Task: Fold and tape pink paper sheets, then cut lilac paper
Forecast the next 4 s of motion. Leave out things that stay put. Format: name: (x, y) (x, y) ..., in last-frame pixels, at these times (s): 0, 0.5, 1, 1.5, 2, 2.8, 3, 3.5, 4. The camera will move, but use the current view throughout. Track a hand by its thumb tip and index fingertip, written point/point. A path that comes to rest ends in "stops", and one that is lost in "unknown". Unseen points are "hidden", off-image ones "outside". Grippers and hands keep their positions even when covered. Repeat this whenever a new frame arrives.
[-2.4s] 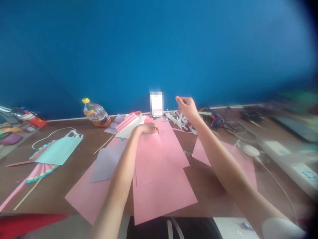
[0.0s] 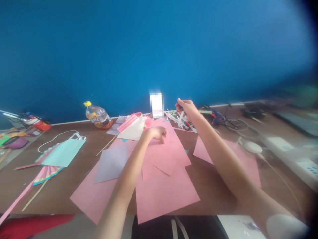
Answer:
small pink paper sheet with taped edge: (161, 152) (158, 145) (158, 144) (158, 148) stops
strip of white double-sided tape: hidden (181, 118) (182, 114) (167, 108) (164, 111) (164, 113) (162, 112) (162, 110) (163, 115)
left hand: (163, 143)/(165, 138) (157, 140)/(159, 137) (158, 138)/(156, 136) (159, 137)/(160, 134) (165, 112)/(164, 111) (166, 114)/(166, 114) (165, 111)/(164, 112) (164, 110)/(163, 112) (161, 110)/(161, 112)
right hand: (176, 97)/(177, 106) (176, 103)/(175, 104) (180, 97)/(180, 103) (171, 109)/(172, 104) (167, 113)/(169, 107) (166, 115)/(167, 114) (164, 115)/(167, 112) (162, 111)/(166, 112) (163, 114)/(166, 118)

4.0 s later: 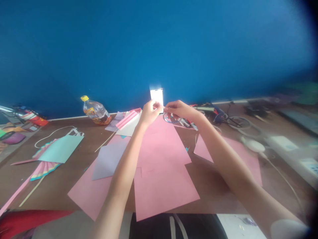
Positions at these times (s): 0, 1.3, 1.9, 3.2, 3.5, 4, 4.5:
small pink paper sheet with taped edge: (158, 145) (153, 144) (169, 136) (170, 142) stops
strip of white double-sided tape: (164, 112) (172, 97) (170, 104) (165, 118) (164, 120) (164, 126) (164, 126)
left hand: (162, 106)/(161, 108) (165, 129)/(165, 124) (162, 120)/(162, 118) (157, 124)/(156, 123) (154, 124)/(154, 124) (154, 128)/(152, 129) (155, 129)/(151, 129)
right hand: (163, 110)/(166, 114) (175, 94)/(181, 104) (174, 104)/(179, 111) (173, 120)/(177, 121) (175, 119)/(179, 120) (174, 124)/(179, 122) (175, 124)/(178, 122)

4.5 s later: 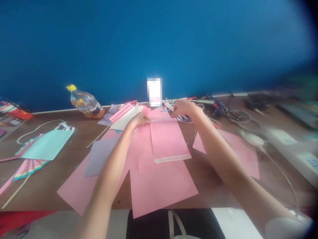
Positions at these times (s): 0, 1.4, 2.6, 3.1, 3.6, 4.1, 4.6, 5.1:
strip of white double-sided tape: (162, 119) (162, 120) (170, 117) (168, 111) stops
left hand: (152, 123)/(148, 123) (151, 123)/(149, 121) (166, 122)/(164, 113) (166, 123)/(167, 113) (166, 125)/(163, 109) (174, 130)/(176, 122) (174, 130)/(174, 118) (174, 129)/(172, 118)
right hand: (173, 117)/(177, 115) (174, 118)/(176, 116) (176, 111)/(178, 112) (172, 104)/(173, 106) (176, 105)/(176, 107) (168, 106)/(171, 109) (171, 98)/(170, 99) (174, 97)/(173, 96)

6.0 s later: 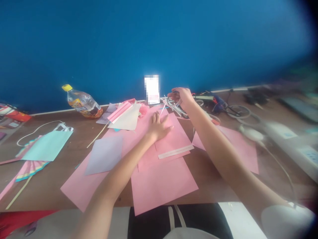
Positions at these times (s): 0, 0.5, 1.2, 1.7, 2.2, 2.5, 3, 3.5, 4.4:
strip of white double-sided tape: (163, 108) (168, 84) (155, 103) (160, 108) (159, 111) (160, 112) stops
left hand: (173, 126)/(167, 114) (170, 122)/(167, 117) (145, 100)/(150, 105) (150, 112)/(149, 114) (148, 115)/(146, 118) (151, 118)/(145, 120) unknown
right hand: (175, 89)/(174, 89) (176, 74)/(180, 83) (166, 97)/(171, 99) (173, 105)/(175, 105) (171, 108)/(173, 107) stops

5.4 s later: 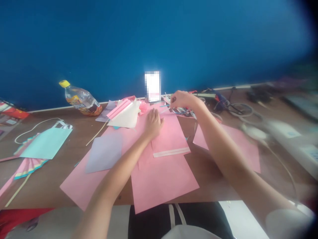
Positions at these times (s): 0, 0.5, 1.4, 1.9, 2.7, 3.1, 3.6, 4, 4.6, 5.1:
left hand: (163, 119)/(158, 110) (163, 119)/(158, 110) (163, 119)/(158, 111) (163, 119)/(158, 111) (163, 119)/(158, 111) (163, 119)/(158, 111) (163, 120)/(161, 111) (165, 120)/(160, 110) (166, 119)/(165, 111) (159, 111)/(161, 113)
right hand: (171, 108)/(173, 108) (176, 112)/(177, 109) (178, 114)/(178, 109) (180, 112)/(177, 105) (180, 110)/(177, 105) (180, 111)/(176, 106) (180, 112)/(176, 106) (178, 110)/(177, 105) (177, 109)/(175, 107) (178, 103)/(176, 102)

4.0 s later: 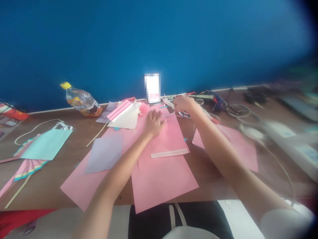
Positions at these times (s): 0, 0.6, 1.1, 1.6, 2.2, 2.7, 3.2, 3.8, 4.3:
small pink paper sheet with taped edge: (167, 134) (166, 133) (173, 131) (171, 133) (167, 135) (156, 133) (155, 133) (168, 131) hidden
left hand: (165, 121)/(160, 111) (165, 120)/(164, 113) (159, 112)/(160, 114) (158, 111)/(157, 117) (168, 107)/(168, 110) (163, 107)/(162, 111) (165, 108)/(163, 112) (158, 103)/(158, 105) unknown
right hand: (178, 111)/(176, 107) (176, 110)/(174, 109) (177, 104)/(176, 103) (175, 106)/(173, 106) (172, 106)/(169, 107) (167, 108)/(164, 110) (167, 108)/(165, 109) (163, 102)/(161, 104) (169, 91)/(167, 92)

